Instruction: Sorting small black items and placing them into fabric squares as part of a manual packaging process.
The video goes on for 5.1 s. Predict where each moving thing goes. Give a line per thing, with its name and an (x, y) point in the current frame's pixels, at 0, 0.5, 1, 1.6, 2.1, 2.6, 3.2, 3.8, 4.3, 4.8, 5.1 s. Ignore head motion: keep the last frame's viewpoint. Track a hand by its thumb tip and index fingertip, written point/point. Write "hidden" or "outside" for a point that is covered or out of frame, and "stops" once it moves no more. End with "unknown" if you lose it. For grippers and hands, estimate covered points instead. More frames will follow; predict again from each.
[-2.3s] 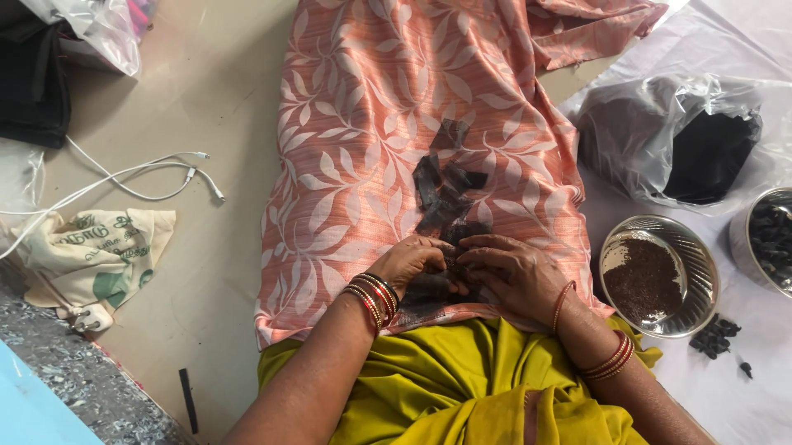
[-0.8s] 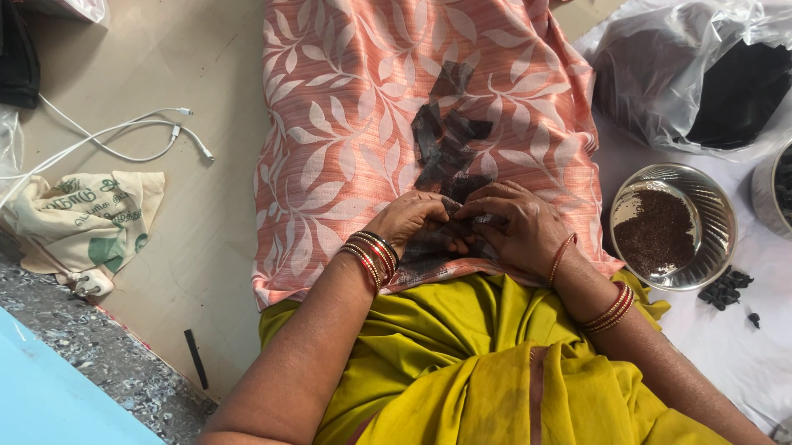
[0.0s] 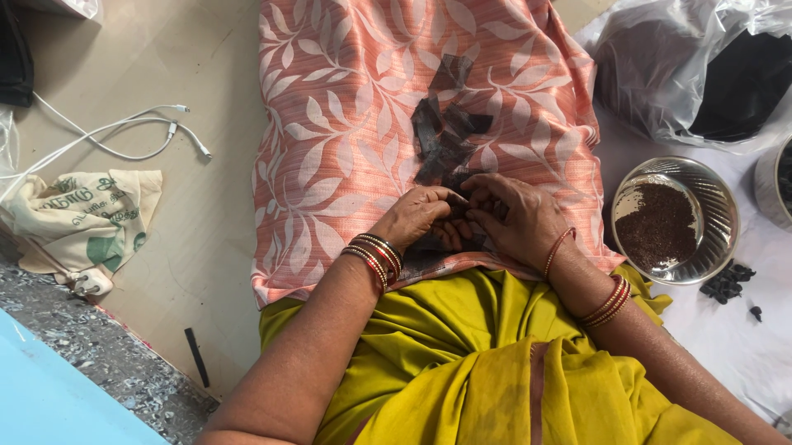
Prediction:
small black fabric pouch: (460, 204) (458, 206) (466, 197) (463, 207) (461, 209) (465, 221) (467, 220) (468, 225) (466, 227) (454, 219) (462, 223)
left hand: (449, 211)/(470, 208) (451, 215)/(461, 177) (457, 194)/(460, 178) (459, 204)/(458, 192) (458, 212)/(458, 186) (459, 223)/(464, 209) (462, 224)/(463, 215) (462, 224)/(461, 219) (462, 228)/(461, 218) (455, 233)/(451, 208) (463, 225)/(452, 206)
right hand: (474, 215)/(468, 186) (473, 221)/(463, 197) (480, 205)/(478, 190) (477, 218)/(470, 207) (472, 216)/(470, 195) (478, 220)/(476, 207) (473, 223)/(470, 211) (474, 232)/(471, 217) (474, 227)/(474, 213) (479, 249)/(454, 219) (474, 241)/(476, 232)

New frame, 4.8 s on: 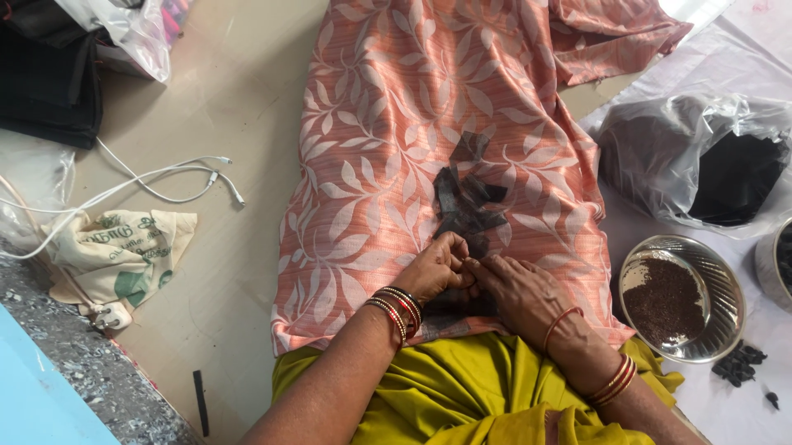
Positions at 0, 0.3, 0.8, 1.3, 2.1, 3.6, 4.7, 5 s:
small black fabric pouch: (469, 265) (477, 268) (490, 267) (491, 270) (479, 268) (477, 268) (472, 266) (483, 269)
left hand: (469, 278)/(466, 254) (478, 271)/(468, 252) (479, 274)/(488, 260) (486, 274)/(488, 268) (479, 267)/(478, 274) (476, 269)/(478, 270) (472, 277)/(479, 273) (482, 267)/(480, 276)
right hand: (493, 295)/(470, 264) (488, 286)/(490, 278) (498, 277)/(502, 284) (496, 270)/(499, 284) (501, 290)/(482, 253) (498, 293)/(489, 260) (500, 293)/(481, 256) (503, 281)/(493, 250)

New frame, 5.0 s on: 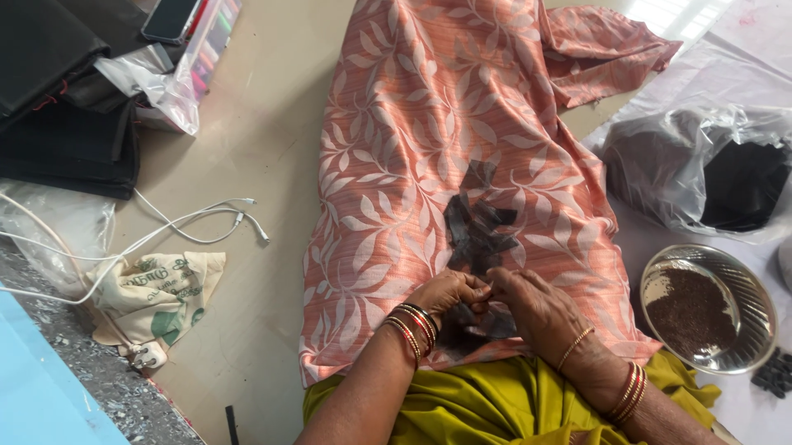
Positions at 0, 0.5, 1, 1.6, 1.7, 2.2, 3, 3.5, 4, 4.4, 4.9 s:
small black fabric pouch: (489, 289) (498, 285) (482, 273) (484, 281) (485, 281) (495, 279) (491, 279) (484, 283) (482, 278) (467, 265) (464, 263)
left hand: (489, 288)/(488, 296) (495, 286)/(492, 284) (479, 275)/(482, 273) (483, 281)/(482, 287) (484, 279)/(484, 283) (484, 296)/(489, 281) (486, 278)/(486, 292) (483, 284)/(486, 296) (480, 274)/(476, 279) (473, 260)/(468, 277) (469, 260)/(461, 279)
right hand: (509, 300)/(495, 270) (505, 282)/(524, 263) (490, 282)/(490, 258) (498, 298)/(495, 283) (491, 297)/(497, 286) (503, 296)/(507, 301) (494, 299)/(500, 290) (488, 296)/(495, 291) (507, 280)/(504, 282) (768, 340)/(705, 376) (459, 334)/(473, 339)

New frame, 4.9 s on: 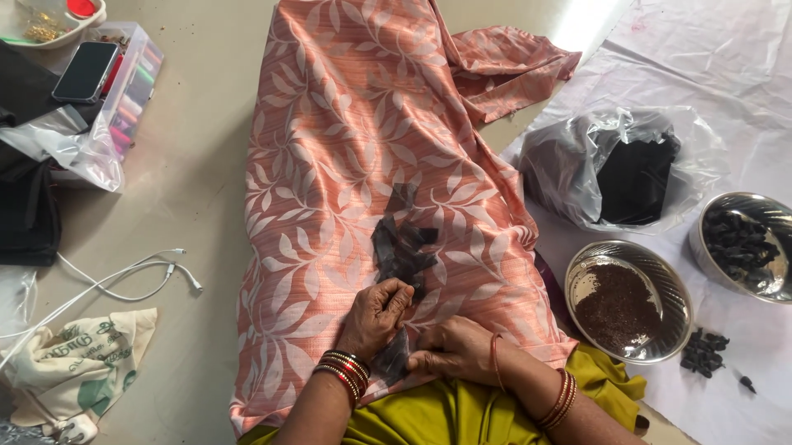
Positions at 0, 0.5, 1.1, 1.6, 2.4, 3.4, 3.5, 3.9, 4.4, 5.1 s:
small black fabric pouch: (411, 290) (411, 291) (414, 293) (417, 296) (418, 297) (421, 301) stops
left hand: (414, 287)/(410, 306) (412, 289)/(409, 307) (415, 293)/(409, 310) (417, 297)/(413, 311) (419, 299)/(415, 312) (422, 302)/(418, 317) stops
right hand: (411, 363)/(430, 365) (411, 352)/(435, 360) (411, 350)/(428, 359) (412, 349)/(426, 360) stops

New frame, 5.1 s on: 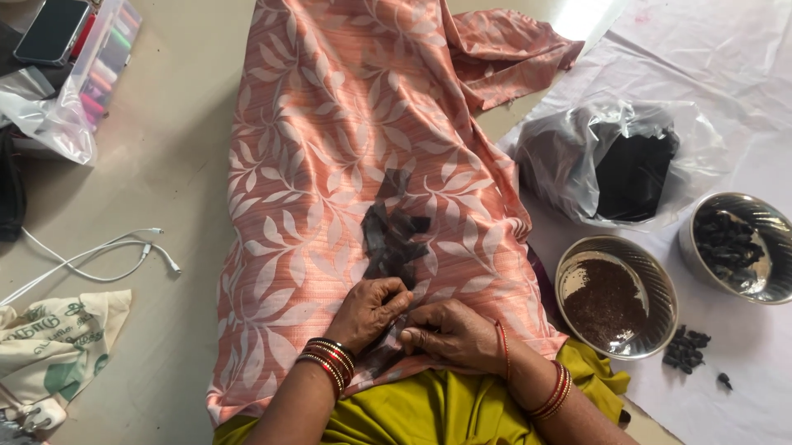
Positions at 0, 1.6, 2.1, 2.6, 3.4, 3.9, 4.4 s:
left hand: (413, 296)/(399, 309) (417, 291)/(407, 305) (416, 292)/(406, 307) (417, 288)/(409, 304) (414, 288)/(413, 299) (403, 296)/(415, 290) (404, 303)/(413, 285)

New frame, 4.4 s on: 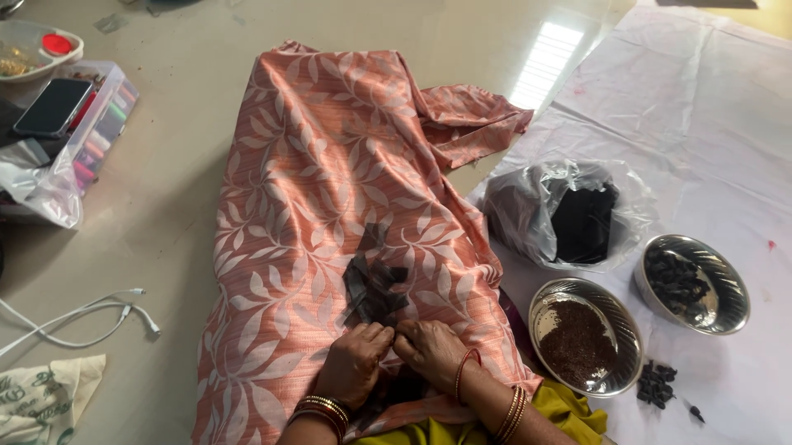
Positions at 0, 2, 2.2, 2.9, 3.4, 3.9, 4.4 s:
sheer black fabric square: (374, 236) (374, 236) (374, 236) (374, 236) (386, 233) (388, 267) (406, 294)
left hand: (383, 351)/(392, 333) (397, 326)/(395, 318) (401, 327)/(399, 321) (332, 292)/(341, 276) (332, 288)/(346, 275) (352, 289)/(353, 270) (387, 300)/(382, 296)

